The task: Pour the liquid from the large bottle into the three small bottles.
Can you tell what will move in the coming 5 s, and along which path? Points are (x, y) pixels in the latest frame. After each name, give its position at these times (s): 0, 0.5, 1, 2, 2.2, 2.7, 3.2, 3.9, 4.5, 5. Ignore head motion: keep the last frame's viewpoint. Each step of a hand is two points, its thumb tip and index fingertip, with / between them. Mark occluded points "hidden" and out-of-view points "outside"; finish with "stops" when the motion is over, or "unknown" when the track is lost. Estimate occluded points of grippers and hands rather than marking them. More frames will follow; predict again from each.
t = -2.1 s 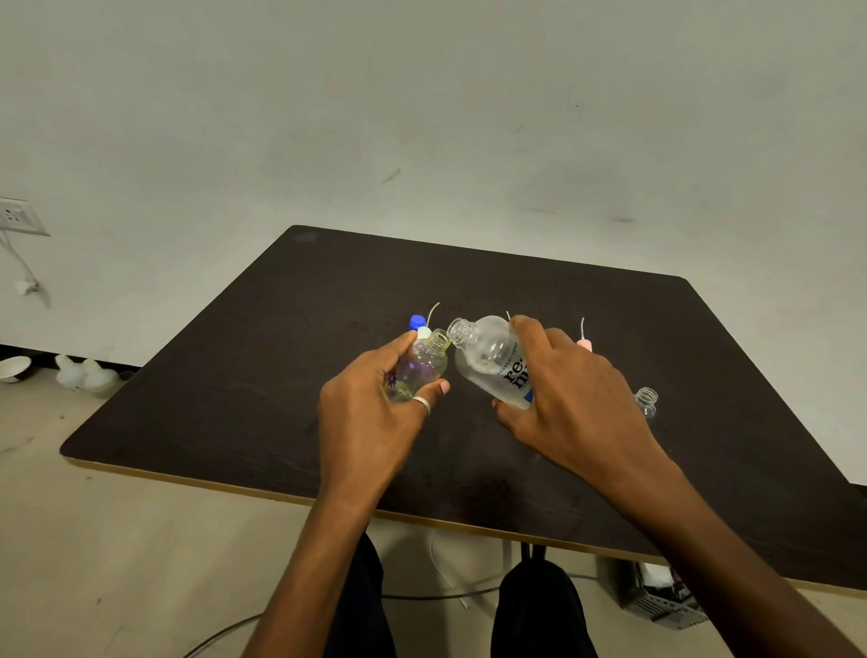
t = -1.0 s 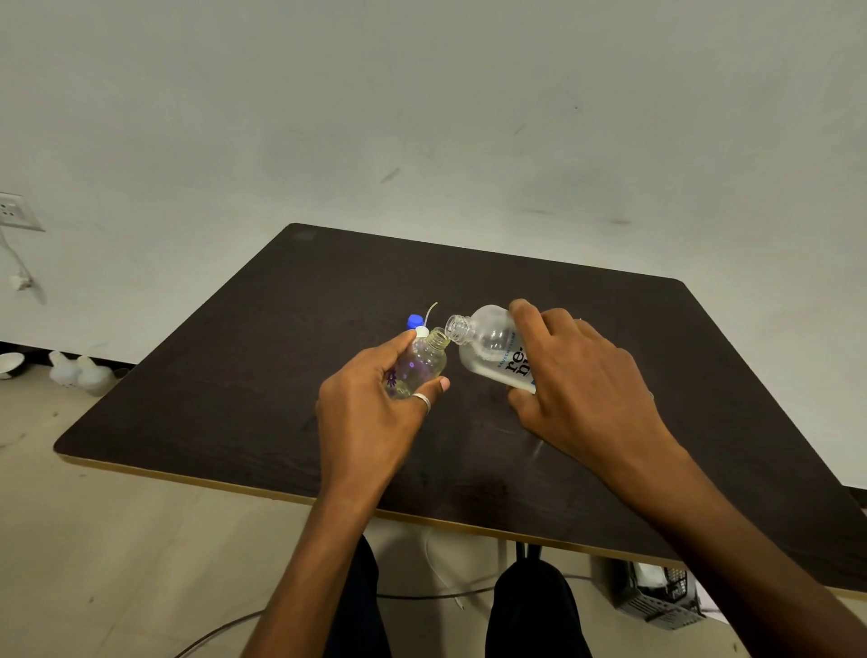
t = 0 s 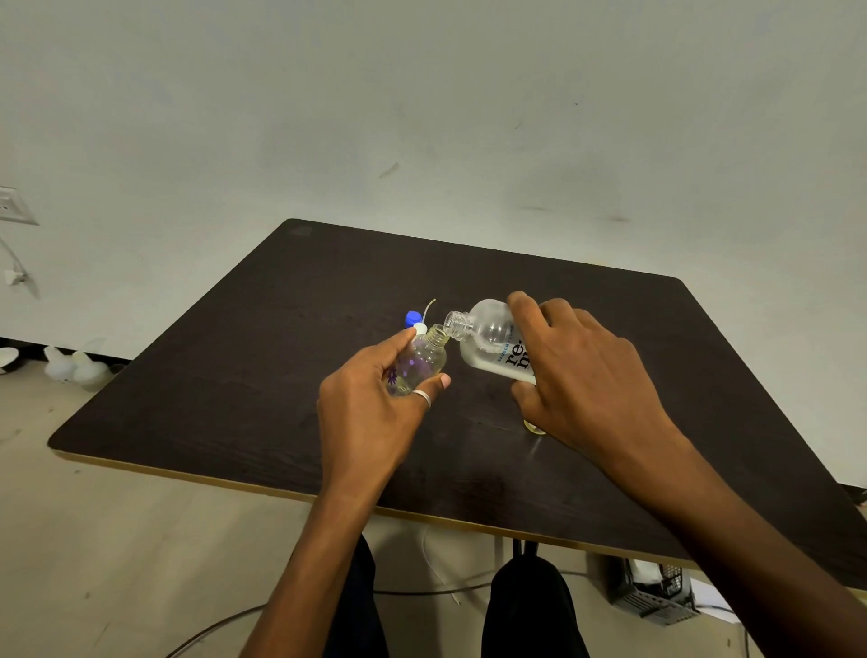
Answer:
right hand: (505, 376)/(512, 293) (512, 372)/(515, 291) (515, 371)/(513, 289) (518, 367)/(514, 285) stops

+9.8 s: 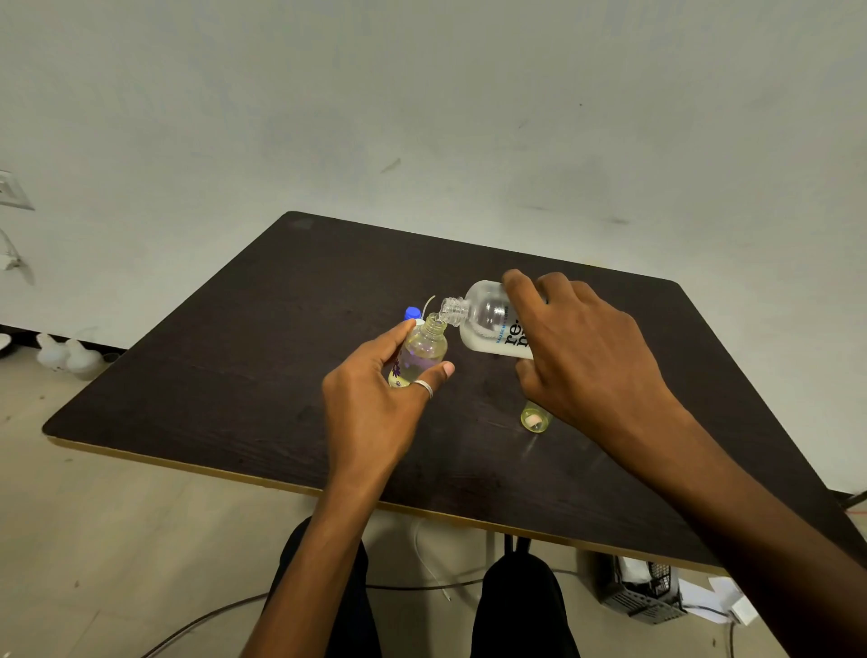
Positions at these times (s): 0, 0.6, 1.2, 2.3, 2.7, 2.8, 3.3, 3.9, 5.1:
large clear labelled bottle: (511, 322) (511, 321) (511, 319) (505, 331) (493, 345) (490, 351) (535, 354) (583, 347) (648, 346)
small clear round bottle: (420, 351) (421, 351) (421, 351) (420, 345) (416, 343) (416, 343) (406, 362) (407, 373) (409, 376)
small yellowish bottle: (535, 415) (535, 415) (535, 415) (535, 415) (535, 415) (535, 415) (535, 415) (535, 415) (549, 399)
left hand: (448, 366)/(408, 318) (450, 365)/(412, 319) (451, 366)/(413, 318) (449, 360)/(410, 312) (446, 357)/(412, 311) (446, 357)/(412, 312) (432, 373)/(409, 341) (432, 386)/(405, 354) (561, 428)/(529, 367)
right hand: (519, 353)/(512, 271) (517, 351)/(512, 268) (517, 351)/(512, 268) (502, 364)/(506, 288) (475, 374)/(495, 311) (470, 381)/(493, 320) (498, 366)/(545, 317) (541, 356)/(595, 307) (600, 351)/(657, 309)

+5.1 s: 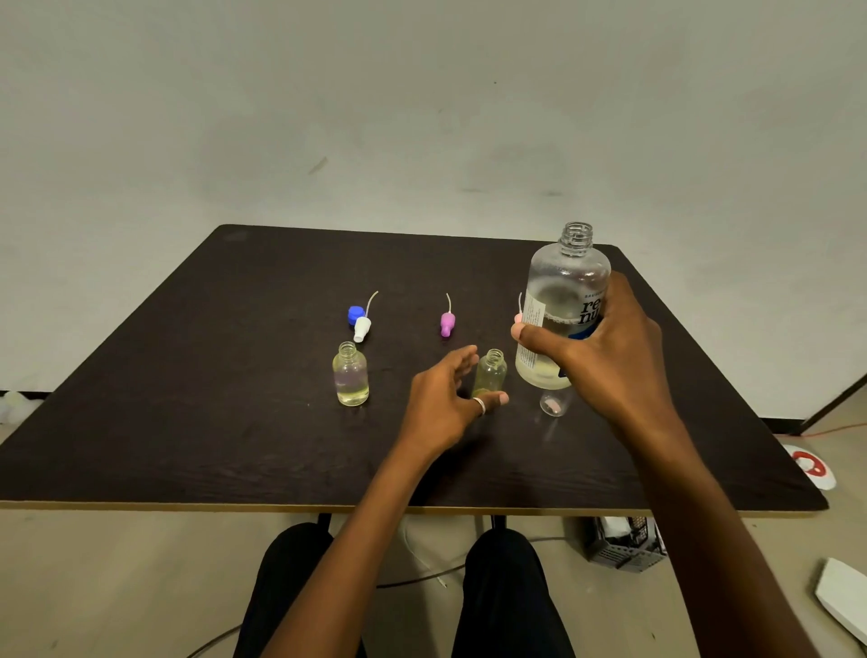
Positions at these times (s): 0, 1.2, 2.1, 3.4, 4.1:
large clear labelled bottle: (562, 312) (501, 296) (503, 288) (500, 279) (502, 278)
small yellowish bottle: (489, 377) (399, 297) (409, 304) stops
left hand: (506, 403)/(471, 348) (427, 319)/(394, 267) (434, 324)/(401, 273) (429, 326)/(393, 277) (436, 328)/(400, 274)
right hand: (517, 324)/(568, 274) (482, 331)/(506, 264) (514, 324)/(512, 249) (518, 314)/(507, 235) (519, 313)/(508, 235)

